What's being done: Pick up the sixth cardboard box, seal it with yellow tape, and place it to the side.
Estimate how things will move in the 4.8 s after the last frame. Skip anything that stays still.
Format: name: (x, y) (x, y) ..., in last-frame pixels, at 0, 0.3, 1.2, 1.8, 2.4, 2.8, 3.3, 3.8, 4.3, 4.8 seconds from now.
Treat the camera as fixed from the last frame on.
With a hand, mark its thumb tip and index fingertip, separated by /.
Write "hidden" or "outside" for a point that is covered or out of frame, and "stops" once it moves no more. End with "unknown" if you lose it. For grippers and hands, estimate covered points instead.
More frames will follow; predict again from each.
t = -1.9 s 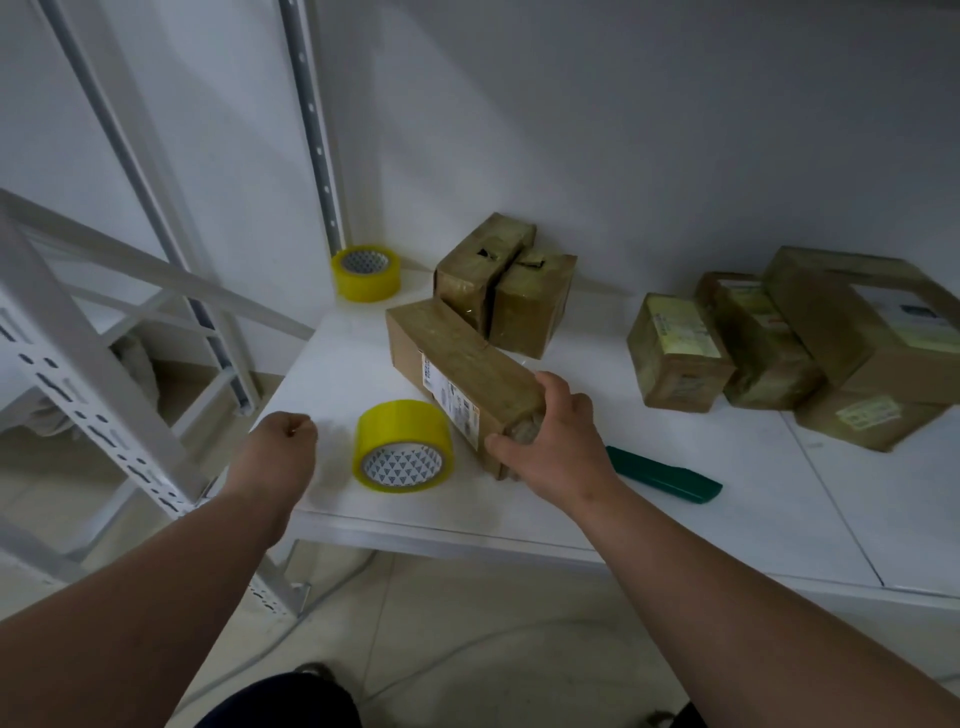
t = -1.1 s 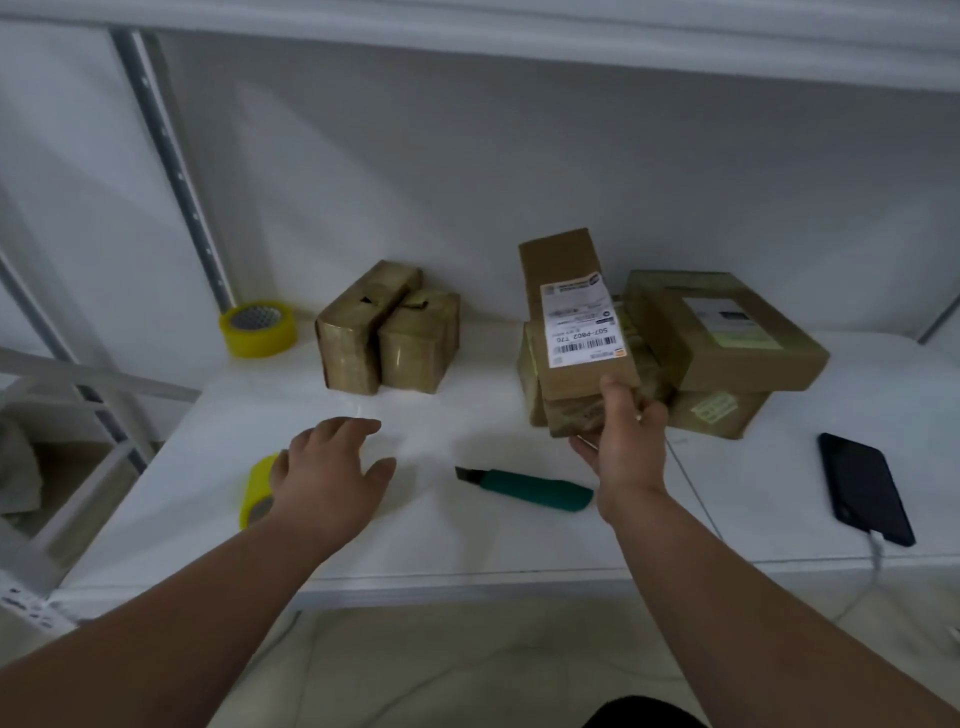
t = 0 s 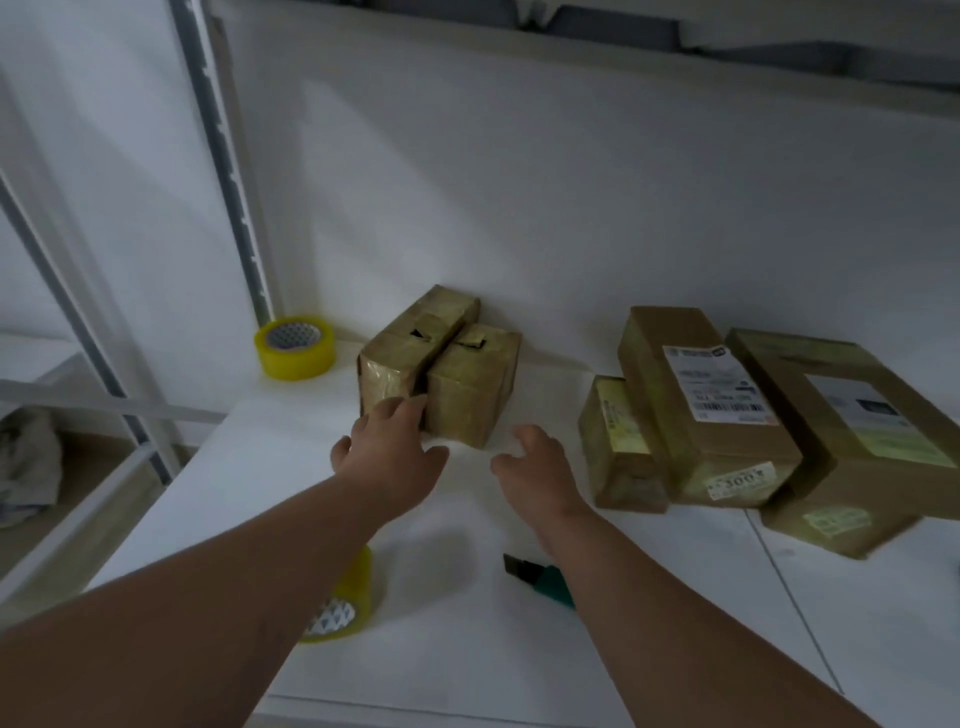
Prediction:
small cardboard box with side label: (474, 384) (474, 384) (518, 371) (496, 460) (484, 648) (480, 650) (482, 654) (483, 665) (483, 662) (489, 635)
left hand: (444, 440)/(420, 386) (432, 446)/(411, 394) (473, 390)/(483, 360) (496, 569)/(534, 528) (432, 712)/(420, 611) (450, 702)/(453, 591) (455, 685)/(463, 590) (452, 677)/(453, 571) (453, 676)/(452, 569) (448, 660)/(457, 572)
right hand: (500, 451)/(510, 423) (466, 421)/(477, 360) (499, 404)/(499, 373) (485, 470)/(526, 449) outside/(510, 575) (497, 717)/(476, 584) (484, 714)/(473, 587) outside/(469, 600) (481, 716)/(464, 579) (482, 647)/(469, 560)

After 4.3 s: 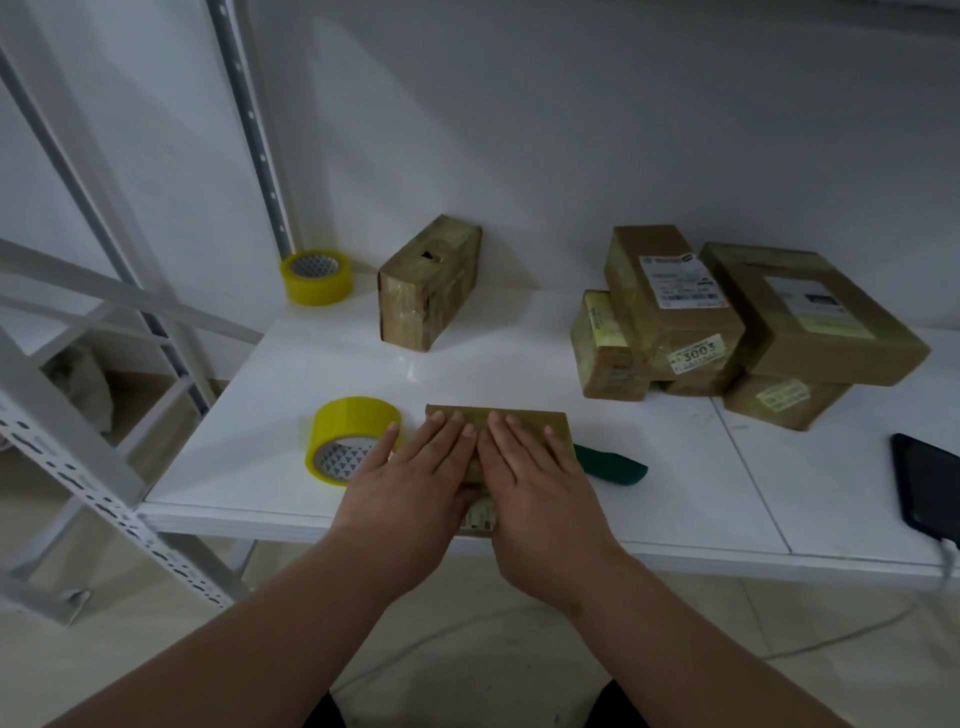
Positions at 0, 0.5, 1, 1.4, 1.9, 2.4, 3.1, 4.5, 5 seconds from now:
yellow tape roll: (353, 440) (353, 440) (353, 440) (351, 443) (347, 463) (419, 529) (431, 594) (592, 455) (584, 424)
left hand: (473, 478)/(469, 412) (468, 479)/(472, 421) (368, 444)/(347, 356) (334, 447)/(327, 394) (354, 408)/(325, 413) (358, 494)/(387, 469) (401, 472)/(393, 502) (373, 419)/(372, 438) (390, 437)/(391, 426)
right hand: (494, 504)/(479, 415) (493, 462)/(481, 406) (495, 470)/(479, 412) (463, 473)/(446, 441) (354, 536)/(350, 473) (408, 585)/(421, 595) (427, 613)/(441, 614) (619, 472)/(591, 399) (608, 446)/(584, 379)

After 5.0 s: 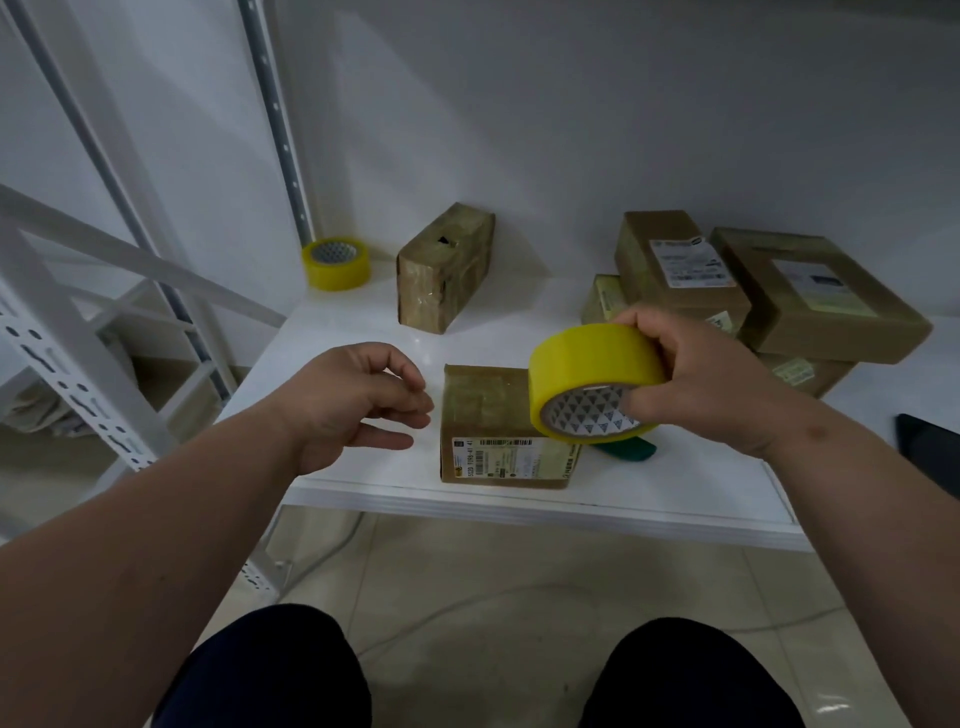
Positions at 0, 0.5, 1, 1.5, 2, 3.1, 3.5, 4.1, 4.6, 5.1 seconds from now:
small cardboard box with side label: (510, 426) (510, 426) (510, 426) (510, 426) (510, 426) (515, 418) (508, 418) (482, 411) (431, 425) (422, 421)
yellow tape roll: (598, 383) (635, 378) (660, 415) (647, 415) (617, 445) (630, 440) (608, 447) (582, 393) (497, 359) (538, 366)
left hand: (417, 402)/(419, 391) (409, 396)/(415, 368) (426, 399)/(427, 393) (426, 406)/(425, 402) (442, 404)/(414, 395) (493, 414)/(485, 374) (488, 417)/(479, 373) (448, 459)/(424, 385) (440, 442)/(448, 317) (410, 444)/(392, 326)
right hand: (620, 404)/(599, 345) (627, 400)/(603, 344) (650, 428)/(623, 379) (642, 423)/(609, 379) (617, 452)/(588, 409) (543, 465)/(556, 381) (598, 460)/(603, 401) (542, 383)/(529, 321) (490, 367)/(492, 295) (561, 359)/(531, 309)

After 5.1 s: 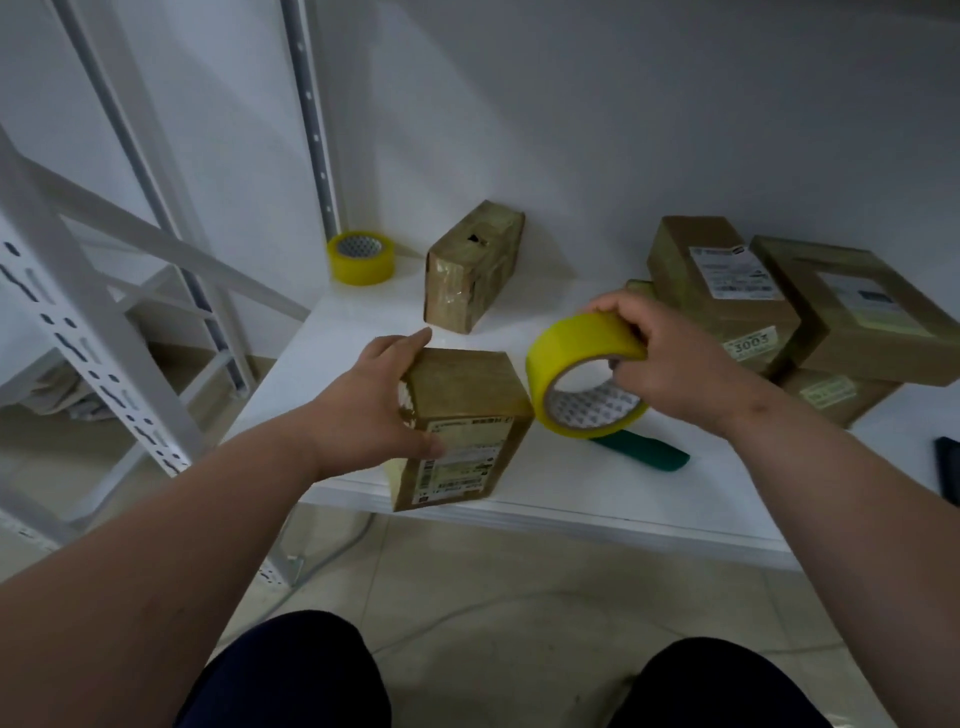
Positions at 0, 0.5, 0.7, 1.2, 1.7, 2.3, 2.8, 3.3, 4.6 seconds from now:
small cardboard box with side label: (459, 426) (467, 425) (467, 426) (505, 410) (489, 438) (460, 422) (465, 437) (461, 435) (476, 421)
yellow tape roll: (588, 375) (569, 402) (566, 400) (585, 339) (511, 351) (636, 411) (590, 455) (592, 444) (596, 373)
left hand: (445, 449)/(428, 326) (445, 454)/(465, 347) (450, 460)/(471, 347) (494, 421)/(478, 299) (485, 446)/(483, 344) (441, 445)/(422, 343) (434, 472)/(411, 378) (447, 404)/(402, 360) (397, 418)/(398, 396)
right hand: (606, 367)/(579, 315) (599, 394)/(559, 352) (599, 392)/(554, 350) (592, 373)/(576, 313) (504, 346)/(505, 306) (585, 395)/(602, 386) (544, 411)/(562, 429) (474, 441)/(472, 379) (593, 379)/(599, 313)

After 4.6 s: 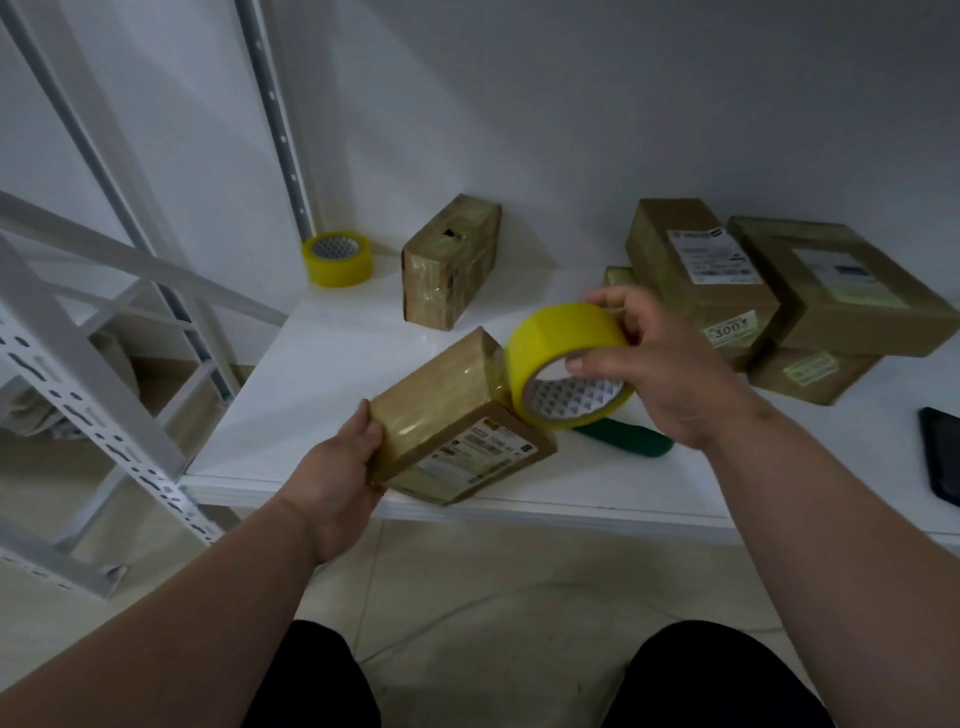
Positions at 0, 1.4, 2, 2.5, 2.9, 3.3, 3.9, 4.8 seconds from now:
small cardboard box with side label: (458, 419) (417, 433) (481, 412) (455, 445) (448, 442) (438, 440) (438, 440) (447, 441)
yellow tape roll: (569, 365) (527, 421) (550, 328) (408, 367) (499, 378) (581, 408) (564, 425) (557, 440)
left hand: (376, 421)/(376, 398) (393, 455)/(370, 343) (439, 446)/(406, 361) (428, 462)/(412, 356) (408, 473)/(383, 364) (398, 473)/(374, 367) (428, 459)/(438, 379) (456, 465)/(442, 386)
right hand: (565, 370)/(571, 304) (553, 410)/(513, 362) (564, 348)/(550, 308) (411, 377)/(427, 311) (510, 396)/(475, 318) (588, 417)/(559, 366) (463, 500)/(446, 387) (566, 456)/(567, 378)

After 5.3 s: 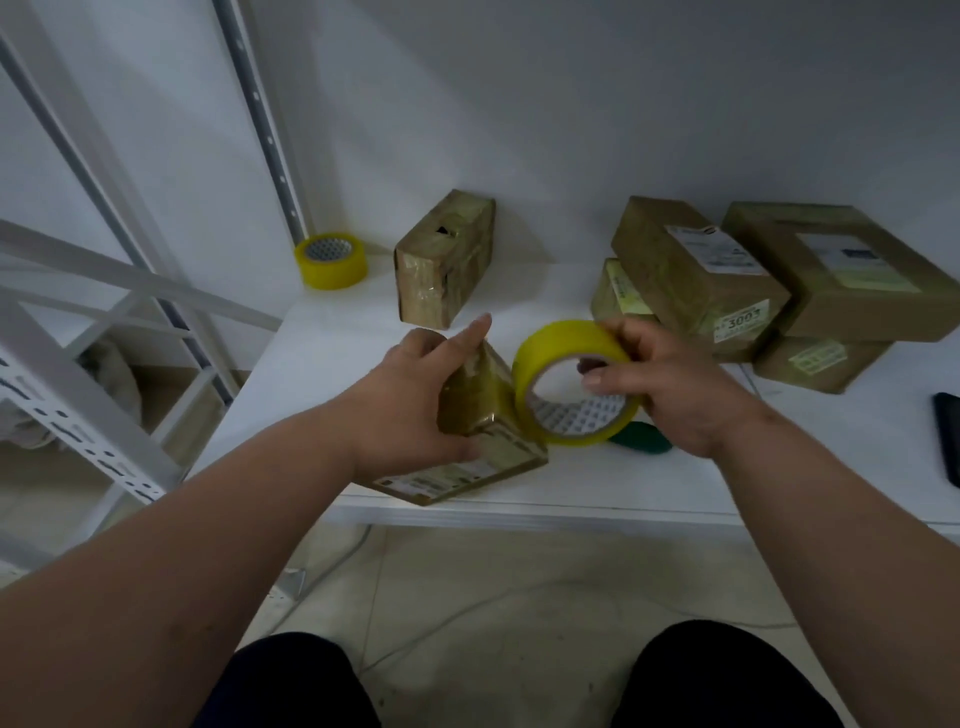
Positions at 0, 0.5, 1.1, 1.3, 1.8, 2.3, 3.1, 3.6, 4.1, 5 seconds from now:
small cardboard box with side label: (458, 426) (444, 445) (418, 443) (408, 443) (415, 440) (460, 423) (405, 447) (406, 439) (408, 436) (418, 427)
yellow tape roll: (576, 383) (466, 354) (572, 400) (544, 421) (524, 427) (534, 348) (443, 389) (537, 410) (545, 442) (533, 427)
left hand: (485, 449)/(487, 310) (446, 447)/(426, 342) (402, 469)/(404, 342) (391, 462)/(401, 359) (467, 460)/(458, 346) (463, 425)/(421, 308) (378, 471)/(347, 361) (377, 463)/(346, 356) (377, 454)/(379, 368) (443, 442)/(418, 359)
right hand: (574, 389)/(573, 338) (481, 352)/(471, 284) (571, 396)/(547, 349) (541, 425)/(529, 375) (516, 426)/(506, 359) (569, 358)/(558, 320) (426, 388)/(420, 330) (502, 377)/(496, 365) (506, 413)/(499, 401) (495, 466)/(481, 381)

